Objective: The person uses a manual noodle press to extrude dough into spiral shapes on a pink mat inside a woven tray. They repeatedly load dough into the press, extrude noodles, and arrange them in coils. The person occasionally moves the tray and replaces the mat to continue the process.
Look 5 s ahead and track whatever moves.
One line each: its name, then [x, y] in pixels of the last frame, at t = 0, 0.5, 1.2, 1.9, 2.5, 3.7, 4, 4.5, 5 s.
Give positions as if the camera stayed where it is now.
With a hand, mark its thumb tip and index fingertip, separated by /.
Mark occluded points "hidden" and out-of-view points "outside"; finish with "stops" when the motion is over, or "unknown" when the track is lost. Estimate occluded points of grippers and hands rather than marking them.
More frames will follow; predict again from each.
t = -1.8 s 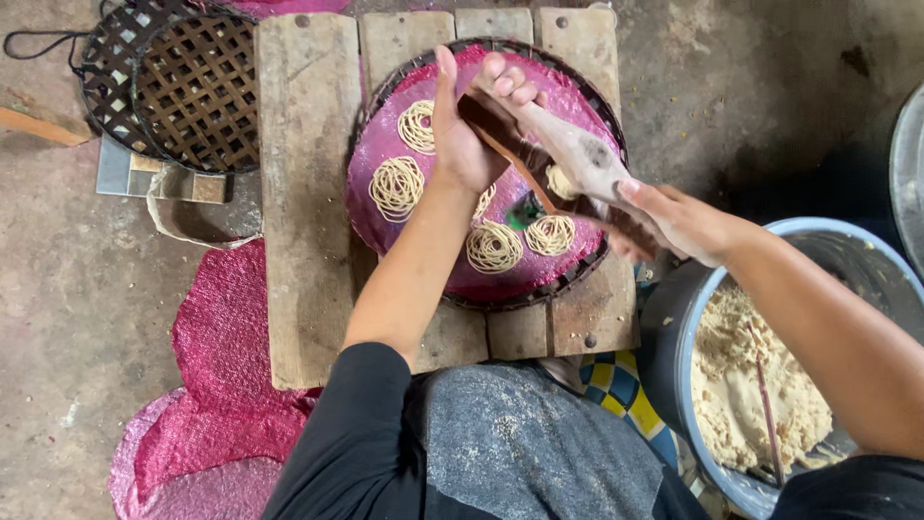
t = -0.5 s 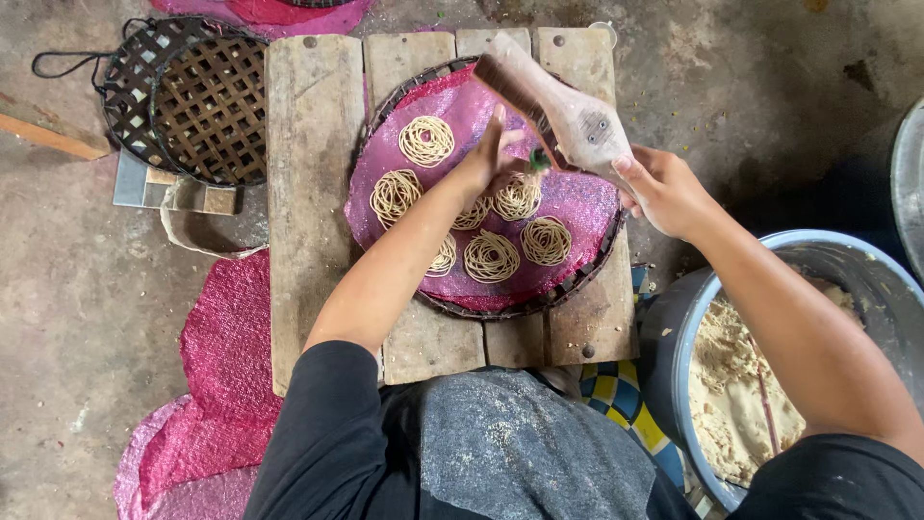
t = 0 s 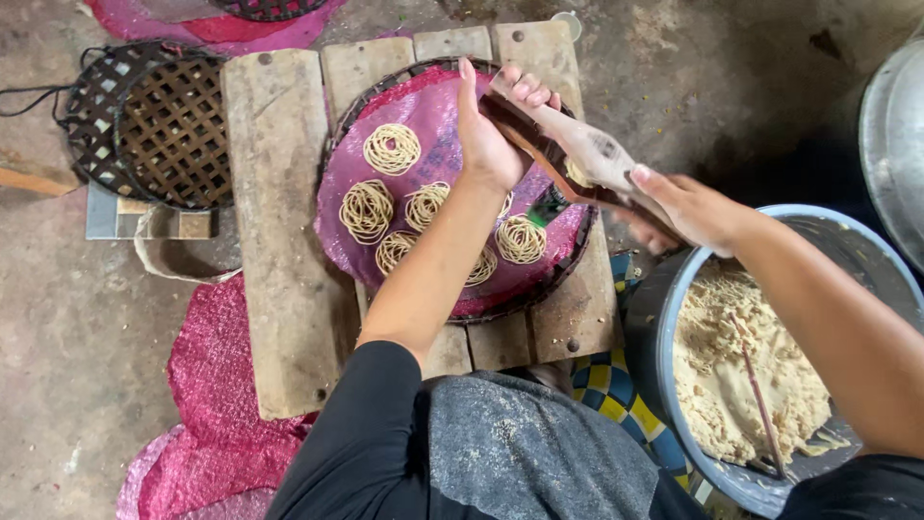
wooden noodle press: [585, 159] [597, 144] [607, 141] [713, 233] [698, 236] [681, 215] [681, 216] [545, 477] [627, 319]
round woven tray with pink mat: [459, 191] [459, 191] [459, 191] [459, 191] [463, 185] [431, 198] [430, 216] [426, 243] [426, 243]
left hand: [464, 52]/[514, 63] [474, 58]/[511, 75] [535, 81]/[566, 117] [440, 277]/[441, 262] [396, 311]/[372, 283] [300, 189]/[308, 109] [443, 148]/[438, 62] [535, 477]/[571, 452] [585, 323]/[601, 320]
right hand: [641, 169]/[622, 212] [631, 156]/[647, 177] [651, 159]/[647, 184] [762, 315]/[707, 331] [614, 249]/[634, 242] [624, 214]/[635, 208] [613, 257]/[609, 242] [599, 484]/[606, 414] [837, 507]/[846, 485]

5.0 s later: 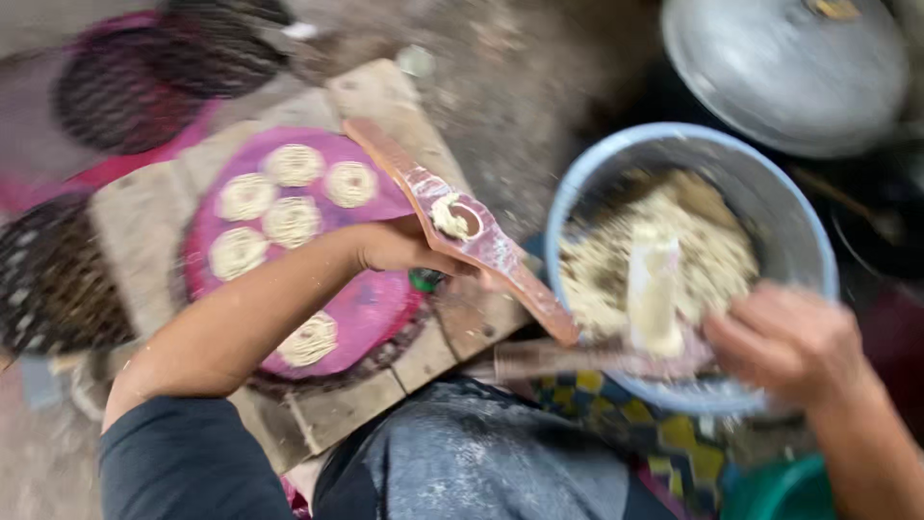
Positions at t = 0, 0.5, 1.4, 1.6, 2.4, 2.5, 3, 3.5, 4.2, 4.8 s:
wooden noodle press: [484, 253] [579, 219] [571, 183] [603, 208] [610, 223] [610, 226] [605, 225] [603, 226] [591, 190] [666, 171]
wooden dough spatula: [660, 297] [663, 299] [659, 315] [746, 303] [735, 269] [726, 275] [709, 285] [712, 283] [762, 278] [676, 254]
left hand: [456, 273]/[476, 267] [572, 263]/[572, 255] [586, 199]/[583, 170] [616, 231]/[617, 176] [619, 265]/[634, 212] [626, 269]/[644, 212] [614, 252]/[638, 202] [614, 257]/[644, 196] [602, 213]/[612, 159] [657, 191]/[642, 104]
right hand: [709, 337]/[702, 313] [689, 322]/[698, 311] [688, 346]/[666, 323] [759, 316]/[735, 290] [714, 270]/[699, 262] [681, 266]/[671, 253] [691, 283]/[673, 257] [670, 267]/[657, 239] [744, 281]/[740, 256] [673, 276]/[673, 247]

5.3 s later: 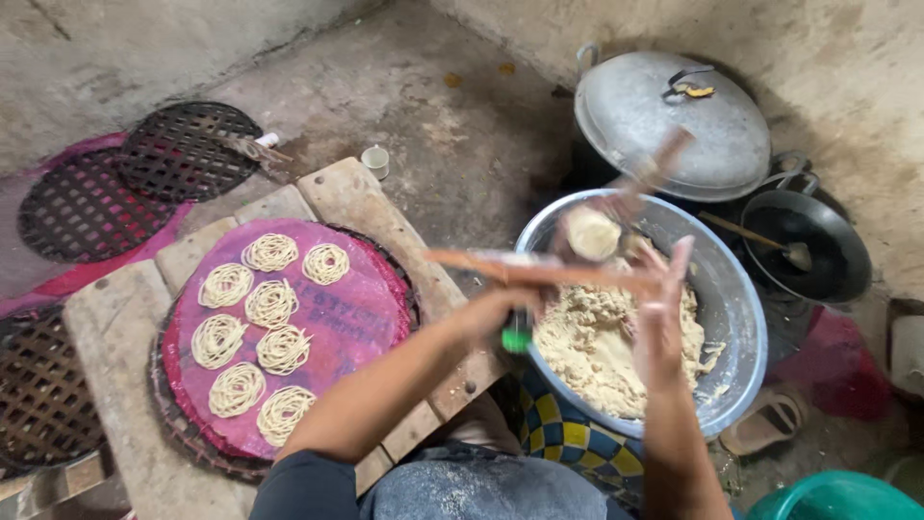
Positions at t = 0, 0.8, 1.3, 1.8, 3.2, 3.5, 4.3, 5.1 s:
wooden noodle press: [577, 260] [325, 401] [346, 260] [322, 262] [232, 321] [261, 305] [368, 272] [563, 239]
round woven tray with pink mat: [286, 347] [286, 347] [283, 318] [298, 314] [276, 322] stops
wooden dough spatula: [615, 312] [609, 340] stops
loose noodle coil: hidden hidden hidden hidden [258, 383] [258, 383] [271, 376] [300, 362]
left hand: [541, 309]/[550, 296] [365, 422]/[364, 388] [187, 424]/[123, 415] [148, 370]/[126, 338] [56, 350]/[84, 327] [95, 328]/[174, 298] [288, 388]/[263, 382] [314, 364]/[313, 347]
right hand: [639, 308]/[676, 247] [337, 418]/[288, 338] [372, 367]/[341, 317] [363, 343]/[343, 314] [281, 301]/[347, 325] [312, 290]/[355, 300] [420, 304]/[375, 296] [618, 299]/[551, 288]

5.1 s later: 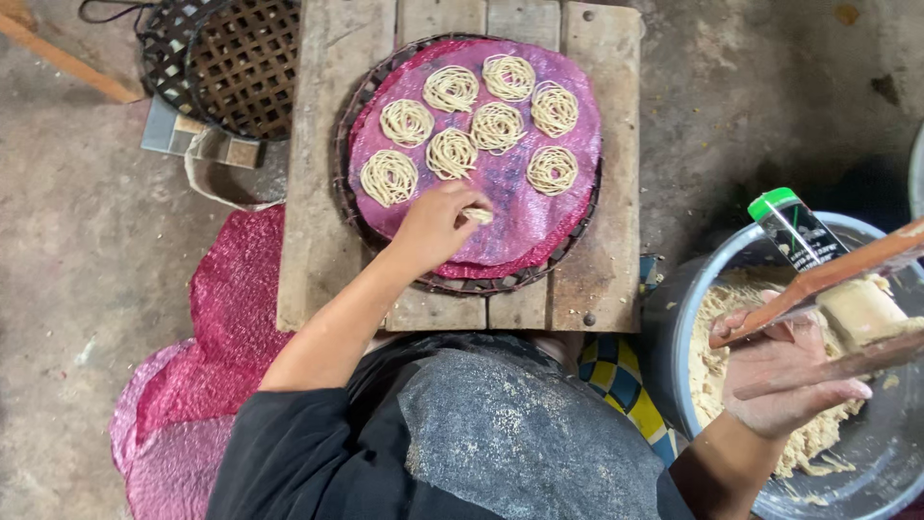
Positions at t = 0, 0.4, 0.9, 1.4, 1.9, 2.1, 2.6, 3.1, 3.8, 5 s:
wooden noodle press: [845, 296] outside [617, 207] [542, 178] [532, 177] [537, 170] [554, 160] [470, 184] [454, 145] [574, 157]
left hand: [485, 225]/[493, 209] [789, 333]/[873, 293] [557, 265]/[572, 221] [489, 231]/[480, 198] [482, 228]/[448, 187] [484, 215]/[452, 177] [490, 203]/[464, 166] [278, 80]/[377, 37] [295, 80]/[337, 82] [466, 217]/[442, 147]
right hand: [863, 408]/[765, 327] outside/[838, 430] [616, 241]/[563, 280] [570, 217]/[510, 258] [564, 219]/[508, 257] [561, 215]/[510, 248] [599, 196]/[519, 230] [545, 185]/[522, 234] [501, 150]/[547, 208] [625, 177]/[534, 229]

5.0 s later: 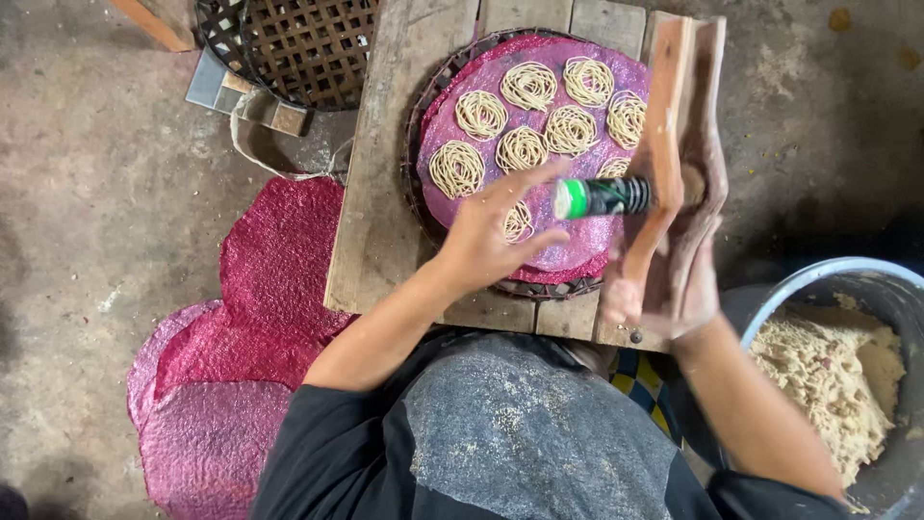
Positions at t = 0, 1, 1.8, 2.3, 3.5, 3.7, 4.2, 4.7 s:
wooden noodle press: [671, 188] [557, 266] [603, 174] [585, 157] [554, 306] [557, 349] [490, 221] [414, 169]
left hand: [565, 239]/[557, 166] [566, 165]/[549, 96] [490, 32]/[543, 70] [482, 19]/[507, 61] [587, 288]/[599, 267] [547, 387]/[568, 355] [435, 244]/[451, 240] [420, 217]/[419, 202]
right hand: [720, 215]/[618, 255] [592, 292]/[570, 348] [676, 188]/[632, 230] [646, 170]/[635, 227] [616, 366]/[648, 294] [630, 383]/[630, 305] [662, 210]/[663, 201] [512, 247]/[509, 187]

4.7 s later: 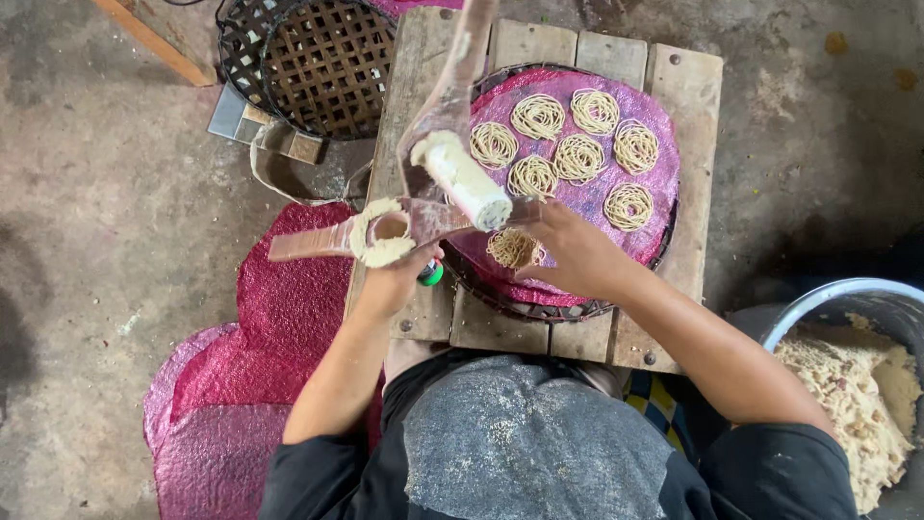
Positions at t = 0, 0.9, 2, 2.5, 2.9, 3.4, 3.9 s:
wooden noodle press: [426, 202] [574, 214] [550, 195] [558, 206] [592, 224] [786, 316] outside
wooden dough spatula: [816, 497] [816, 497] [816, 497] [816, 497] [816, 497] [816, 497] outside
loose noodle coil: [514, 247] [577, 229] hidden hidden hidden hidden hidden
left hand: [431, 246]/[431, 232] [596, 251]/[587, 181] [560, 227]/[551, 159] [577, 235]/[560, 164] [609, 248]/[591, 170] [769, 351]/[817, 320] [907, 389]/outside
right hand: [519, 275]/[515, 218] [588, 267]/[595, 233] [562, 312]/[574, 287] [594, 319]/[605, 306] [648, 309]/[644, 303] [878, 467]/[903, 455] outside

